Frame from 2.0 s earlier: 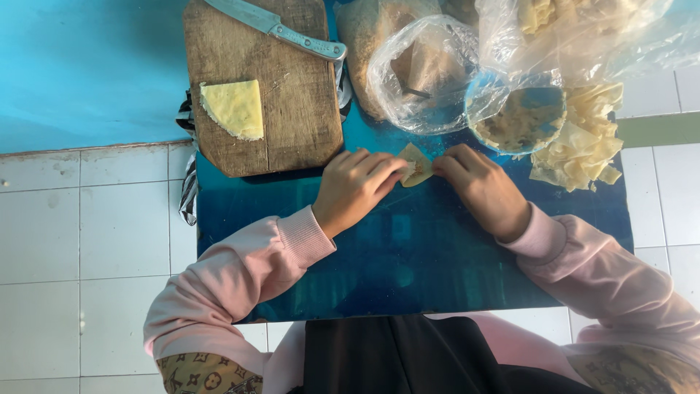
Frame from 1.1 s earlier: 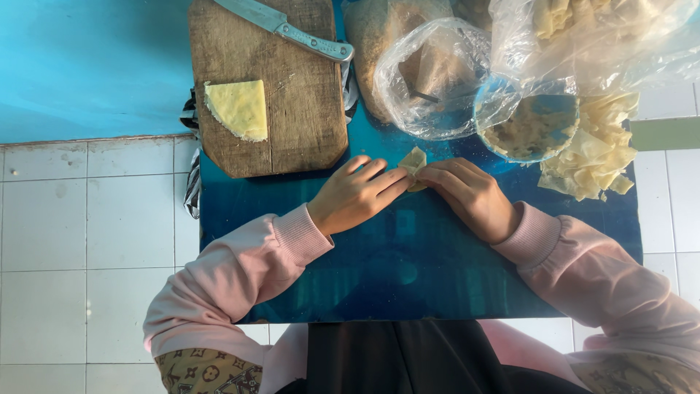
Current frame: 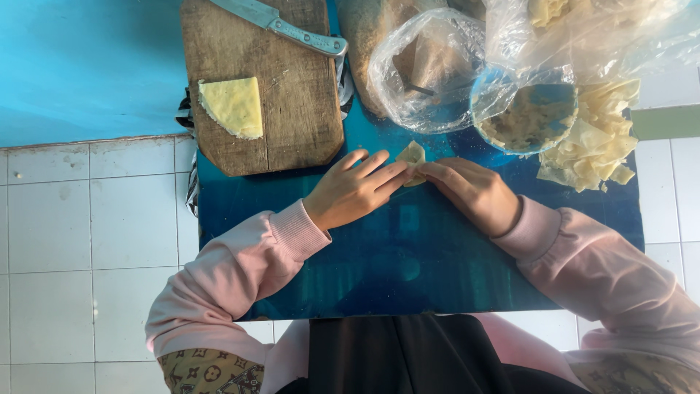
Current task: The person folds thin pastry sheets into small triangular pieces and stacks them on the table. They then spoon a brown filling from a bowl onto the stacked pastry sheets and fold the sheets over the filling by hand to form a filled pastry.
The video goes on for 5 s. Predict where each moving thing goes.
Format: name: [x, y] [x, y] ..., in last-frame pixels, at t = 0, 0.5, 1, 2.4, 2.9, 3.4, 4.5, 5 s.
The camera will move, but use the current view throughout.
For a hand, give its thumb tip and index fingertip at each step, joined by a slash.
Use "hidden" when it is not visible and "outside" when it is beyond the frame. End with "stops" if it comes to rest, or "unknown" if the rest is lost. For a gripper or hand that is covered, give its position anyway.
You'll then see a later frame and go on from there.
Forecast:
small rolled pastry: [412, 164] [415, 164] [419, 164] [414, 160] [413, 159] [419, 153] [418, 143] [410, 141]
left hand: [389, 186]/[408, 170] [410, 204]/[405, 174] [414, 177]/[407, 172] [407, 165]/[395, 161] [405, 164]/[396, 150] [416, 165]/[407, 156] [414, 151]/[408, 139] [401, 149]/[401, 136]
right hand: [432, 182]/[424, 166] [450, 190]/[424, 171] [432, 173]/[427, 164] [426, 164]/[439, 159] [424, 176]/[418, 161] [430, 160]/[422, 147] [426, 158]/[426, 138] [434, 162]/[414, 139]

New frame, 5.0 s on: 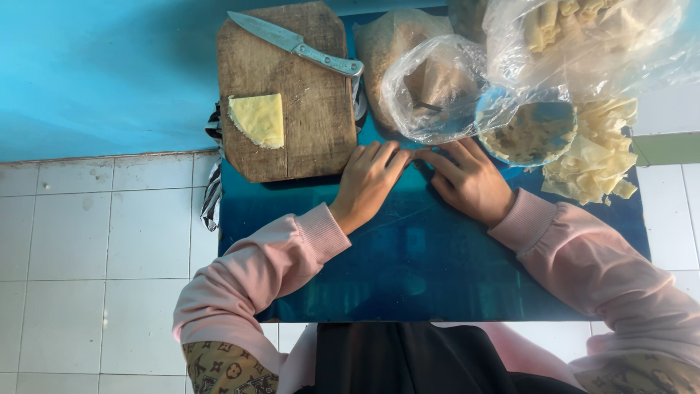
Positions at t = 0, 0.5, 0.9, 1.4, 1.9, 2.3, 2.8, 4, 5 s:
small rolled pastry: [416, 154] [405, 146] [405, 177] hidden hidden hidden hidden hidden hidden
stack of yellow pastry sheets: [258, 119] [258, 119] [258, 119] [258, 119] [258, 119] [258, 119] [258, 119] [400, 217] [421, 186]
left hand: [407, 161]/[408, 150] [400, 205]/[408, 201] [407, 252]/[421, 267] [415, 243]/[429, 261] [415, 238]/[430, 256] [419, 257]/[422, 257] [410, 250]/[419, 253] [408, 172]/[439, 169] [402, 169]/[440, 177]
right hand: [438, 174]/[419, 152] [416, 161]/[411, 142] [419, 184]/[416, 179] [608, 38]/[614, 42] outside [453, 94]/[472, 100] [266, 99]/[258, 69] [419, 202]/[407, 182] [442, 210]/[435, 199]

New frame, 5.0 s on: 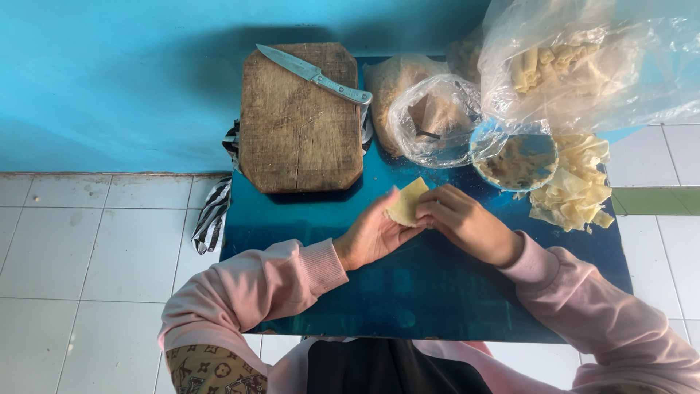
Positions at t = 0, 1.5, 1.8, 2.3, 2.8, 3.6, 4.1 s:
stack of yellow pastry sheets: [408, 205] [432, 264] [434, 266] [434, 263] [400, 197] [403, 209] [403, 212]
left hand: [391, 187]/[426, 198] [427, 264]/[448, 256] [429, 265]/[450, 258] [429, 260]/[454, 255] [365, 183]/[408, 176] [415, 233]/[421, 223] [412, 233]/[418, 223]
right hand: [427, 227]/[420, 215] [424, 201]/[419, 192] [429, 206]/[419, 193] [427, 212]/[418, 198] [452, 201]/[441, 185] [427, 218]/[424, 210] [423, 215]/[420, 211]

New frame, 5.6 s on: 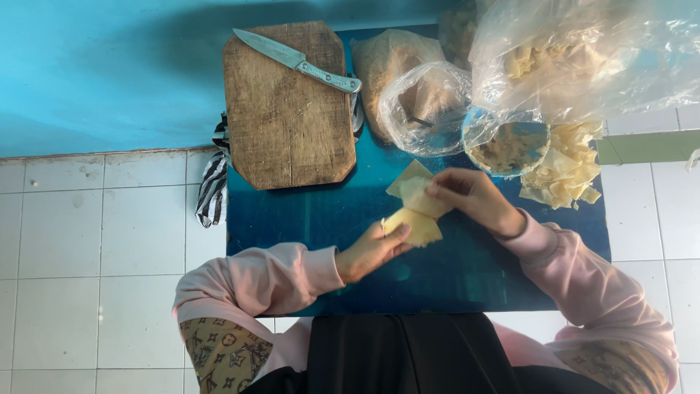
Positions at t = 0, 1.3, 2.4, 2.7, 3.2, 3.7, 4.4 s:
stack of yellow pastry sheets: [416, 228] [426, 261] [391, 203] [387, 203] [392, 209] [415, 252] [420, 272]
thin triangular pastry sheet: [423, 196] [404, 195] hidden hidden [405, 199] stops
thin triangular pastry sheet: hidden hidden hidden hidden hidden [431, 180] [407, 205]
left hand: [408, 225]/[421, 219] [420, 259]/[447, 251] [374, 212]/[406, 194] [399, 228]/[408, 216] [398, 222]/[410, 217] [414, 255]/[433, 247] [421, 276]/[441, 273]
right hand: [433, 192]/[429, 188] [422, 225]/[410, 206] [423, 230]/[406, 219] [410, 226]/[408, 214] [405, 232]/[403, 217] [439, 176]/[442, 165] [424, 230]/[415, 219]

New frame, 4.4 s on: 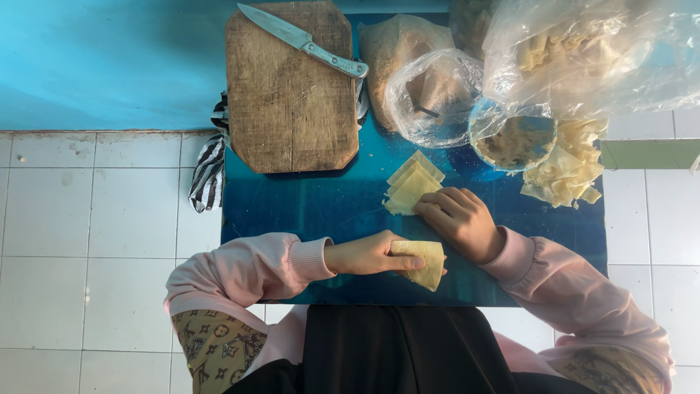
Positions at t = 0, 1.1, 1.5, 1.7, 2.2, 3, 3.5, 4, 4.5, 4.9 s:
stack of yellow pastry sheets: [421, 262] [397, 197] [395, 195] [398, 197] [398, 197] [404, 191] [400, 190] [416, 226] [424, 262] [424, 263]
thin triangular pastry sheet: [410, 195] hidden hidden hidden hidden hidden [415, 181] stops
thin triangular pastry sheet: hidden hidden hidden hidden hidden hidden [427, 165] [449, 152] [406, 197] [407, 199]
left hand: [423, 266]/[442, 265] [388, 206]/[413, 201] [397, 214]/[413, 201] [400, 217]/[415, 205] [400, 215]/[416, 204] [398, 209]/[412, 202] [390, 200]/[407, 196] [399, 235]/[421, 224] [406, 264]/[425, 265] [408, 264]/[427, 266]
right hand: [427, 221]/[419, 209] [407, 226]/[402, 211] [412, 220]/[405, 207] [412, 216]/[408, 204] [411, 213]/[407, 201] [403, 216]/[404, 193] [440, 167]/[434, 156] [465, 170]/[461, 162] [419, 222]/[408, 195] [410, 233]/[408, 203]

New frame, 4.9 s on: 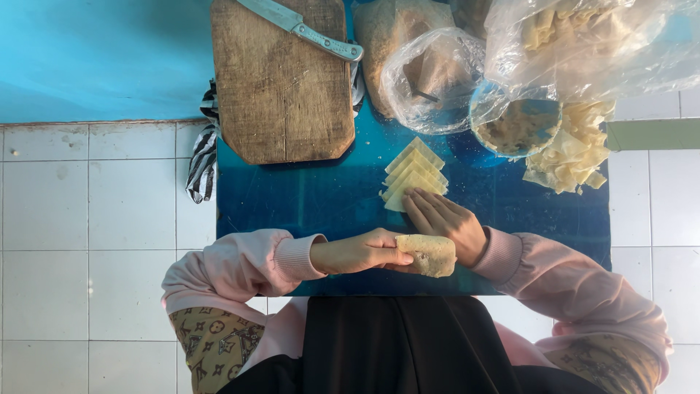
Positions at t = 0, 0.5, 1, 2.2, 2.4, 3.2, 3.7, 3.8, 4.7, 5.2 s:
stack of yellow pastry sheets: [427, 255] [412, 199] [405, 183] [417, 203] stops
left hand: [410, 257]/[429, 259] [398, 213]/[418, 199] [389, 182]/[411, 181] [400, 211]/[398, 184] [399, 214]/[395, 190] [389, 219]/[390, 219] [388, 220]/[389, 219] [388, 218]/[388, 219] [405, 229]/[407, 208] [402, 230]/[404, 208]
right hand: [412, 226]/[409, 194] [413, 227]/[411, 207] [433, 194]/[424, 192] [433, 209]/[454, 208] [440, 204]/[456, 199] [442, 207]/[452, 203] [441, 207]/[451, 202] [441, 207]/[451, 202] [507, 161]/[505, 132] [505, 159]/[501, 143]

